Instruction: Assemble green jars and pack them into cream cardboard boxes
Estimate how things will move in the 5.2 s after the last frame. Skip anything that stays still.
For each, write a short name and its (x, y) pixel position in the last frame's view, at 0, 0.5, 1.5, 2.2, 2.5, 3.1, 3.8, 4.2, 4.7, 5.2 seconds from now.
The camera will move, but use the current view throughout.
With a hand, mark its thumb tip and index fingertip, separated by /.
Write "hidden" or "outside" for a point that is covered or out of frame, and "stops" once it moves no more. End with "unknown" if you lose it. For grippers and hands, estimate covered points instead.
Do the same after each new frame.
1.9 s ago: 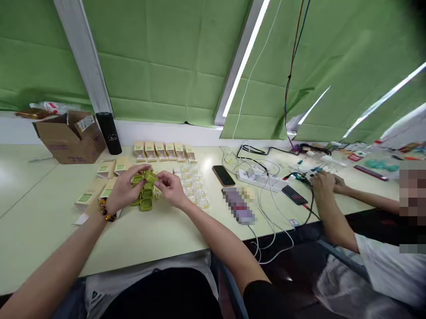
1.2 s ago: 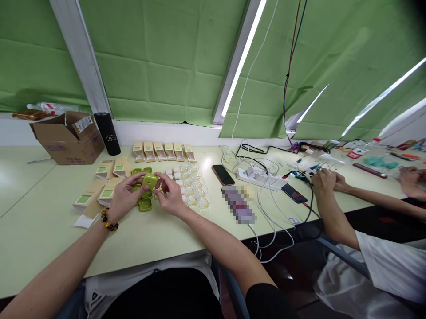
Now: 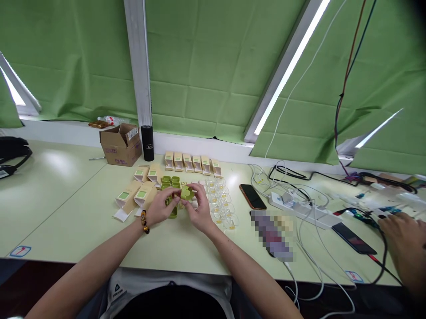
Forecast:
green jar lid: (187, 193) (176, 189) (173, 185) (177, 190) (179, 191) (182, 196) (182, 198) (182, 199) (179, 193) (186, 195)
small yellow ring handle: hidden hidden (191, 192) (195, 190) (190, 194) (187, 196) hidden hidden hidden (180, 193)
left hand: (181, 198)/(184, 194) (178, 198)/(176, 183) (176, 193)/(169, 179) (181, 197)/(175, 183) (183, 199)/(179, 186) (184, 204)/(184, 190) (185, 206)/(185, 192) (184, 207)/(185, 193) (182, 199)/(181, 186) (178, 193)/(178, 194)
right hand: (184, 199)/(186, 187) (195, 195)/(190, 188) (192, 194)/(189, 196) (194, 192)/(195, 187) (191, 195)/(190, 193) (190, 199)/(183, 197) (188, 199)/(184, 199) (187, 199)/(184, 202) (187, 202)/(188, 187) (187, 200)/(188, 190)

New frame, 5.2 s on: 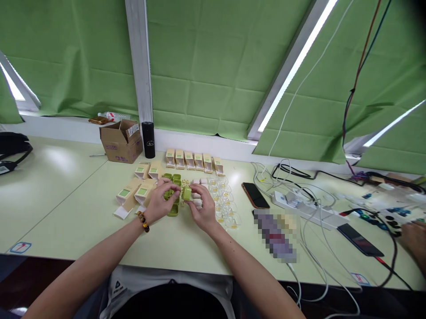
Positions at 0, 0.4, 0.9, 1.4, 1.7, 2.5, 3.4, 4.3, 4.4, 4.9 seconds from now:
green jar lid: (187, 193) (186, 195) (187, 194) (187, 194) (189, 191) (185, 194) (186, 193) (186, 190) (185, 191) (177, 186)
left hand: (179, 191)/(180, 192) (181, 193)/(180, 195) (180, 192)/(179, 195) (178, 189)/(177, 194) (183, 196)/(183, 181) (184, 199)/(185, 187) (184, 198)/(185, 186) (181, 195)/(182, 180) (182, 200)/(187, 181) (181, 193)/(178, 179)
right hand: (189, 199)/(190, 188) (189, 199)/(190, 189) (189, 199)/(190, 190) (189, 198)/(192, 188) (191, 198)/(192, 184) (190, 202)/(183, 193) (188, 203)/(189, 190) (191, 192)/(188, 195) (191, 192)/(190, 197) (199, 200)/(196, 196)

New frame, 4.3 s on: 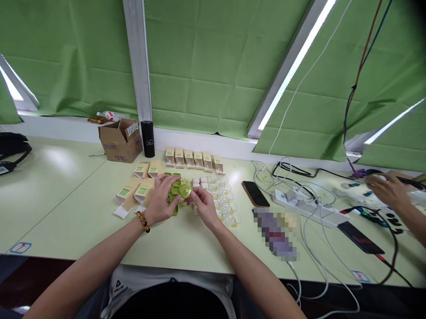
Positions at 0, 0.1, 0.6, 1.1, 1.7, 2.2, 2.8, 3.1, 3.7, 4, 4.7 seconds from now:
green jar lid: (185, 190) (184, 190) (176, 185) (174, 179) (174, 179) (177, 183) (180, 184) (180, 185) (180, 186) (181, 188) (183, 188)
pale pink cylindrical insert: hidden hidden (198, 210) (196, 209) (193, 191) (195, 182) (192, 186) (194, 186) (189, 187) stops
left hand: (180, 195)/(182, 179) (181, 199)/(186, 180) (180, 192)/(177, 179) (182, 187)/(174, 173) (180, 186)/(173, 174) (182, 191)/(178, 177) (182, 191)/(181, 177) (183, 192)/(181, 177) (181, 187)/(182, 179) (182, 190)/(183, 181) (184, 192)/(185, 181)
right hand: (190, 191)/(188, 195) (191, 191)/(189, 196) (199, 199)/(196, 195) (202, 211)/(200, 208) (197, 194)/(190, 191) (200, 180)/(193, 183) (192, 186)/(193, 182) (193, 187)/(195, 182) (188, 189)/(190, 185) (188, 188)/(188, 186) (187, 188)/(186, 188)

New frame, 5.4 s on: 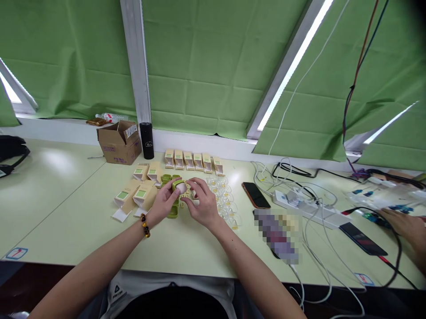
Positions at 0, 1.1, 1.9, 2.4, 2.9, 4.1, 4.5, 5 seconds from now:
clear plastic jar body: (232, 223) (232, 223) (232, 223) (232, 223) (232, 223) (233, 225) (238, 219) (194, 177)
left hand: (180, 189)/(182, 177) (183, 193)/(187, 184) (184, 192)/(187, 185) (179, 190)/(187, 182) (178, 196)/(182, 181) (180, 189)/(177, 180) (180, 189)/(177, 180) (174, 185)/(173, 180)
right hand: (183, 196)/(186, 182) (187, 200)/(183, 188) (184, 201)/(183, 185) (185, 199)/(185, 184) (191, 189)/(188, 194) (234, 218)/(229, 214) (243, 219)/(240, 222) (198, 179)/(199, 178)

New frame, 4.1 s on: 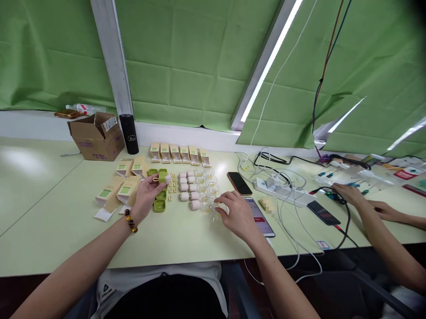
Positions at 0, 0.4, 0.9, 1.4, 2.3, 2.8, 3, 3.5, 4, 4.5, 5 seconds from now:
green jar lid: (162, 178) (161, 179) (155, 176) (154, 177) (156, 177) (163, 179) (164, 180) (167, 181) (169, 182) (172, 180) (177, 180)
small yellow ring handle: (156, 178) (155, 179) (150, 176) (148, 177) (150, 177) (156, 179) (157, 179) (160, 180) (163, 180) (167, 176) (177, 174)
pale pink cylindrical insert: (168, 179) (167, 180) (161, 176) (160, 176) (162, 177) (169, 182) (170, 182) (173, 184) (175, 185) hidden hidden
clear plastic jar body: (218, 214) (223, 207) (179, 169) (179, 179) (182, 183) (178, 184) stops
left hand: (166, 183)/(163, 174) (165, 183)/(162, 175) (159, 179)/(158, 175) (158, 178)/(157, 174) (160, 180)/(159, 174) (164, 185)/(162, 174) (165, 185)/(163, 175) (169, 187)/(167, 178) stops
right hand: (219, 206)/(215, 204) (228, 207)/(225, 209) (183, 171)/(184, 171) (189, 170)/(182, 174) (176, 188)/(180, 176) (173, 191)/(179, 177) (171, 190)/(179, 177) (169, 193)/(177, 178) (169, 192)/(178, 179) (173, 187)/(180, 178) (186, 177)/(172, 183)

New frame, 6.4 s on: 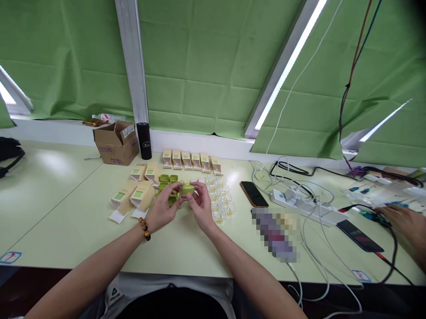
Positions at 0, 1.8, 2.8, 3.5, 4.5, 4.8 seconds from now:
green jar lid: (187, 189) (188, 223) stops
small yellow ring handle: (187, 183) (188, 219) stops
clear plastic jar body: (187, 195) (187, 231) stops
cream cardboard box with green label: (166, 159) (167, 158) (196, 165) (193, 177) (176, 188) (178, 188)
left hand: (183, 198)/(183, 185) (171, 165)/(169, 160) (180, 186)/(184, 165) (187, 188)/(186, 176) (167, 197)/(170, 197) (171, 193)/(170, 186)
right hand: (187, 194)/(191, 185) (198, 194)/(195, 189) (191, 176)/(196, 169) (189, 189)/(204, 165) (200, 189)/(198, 183) (199, 190)/(197, 180)

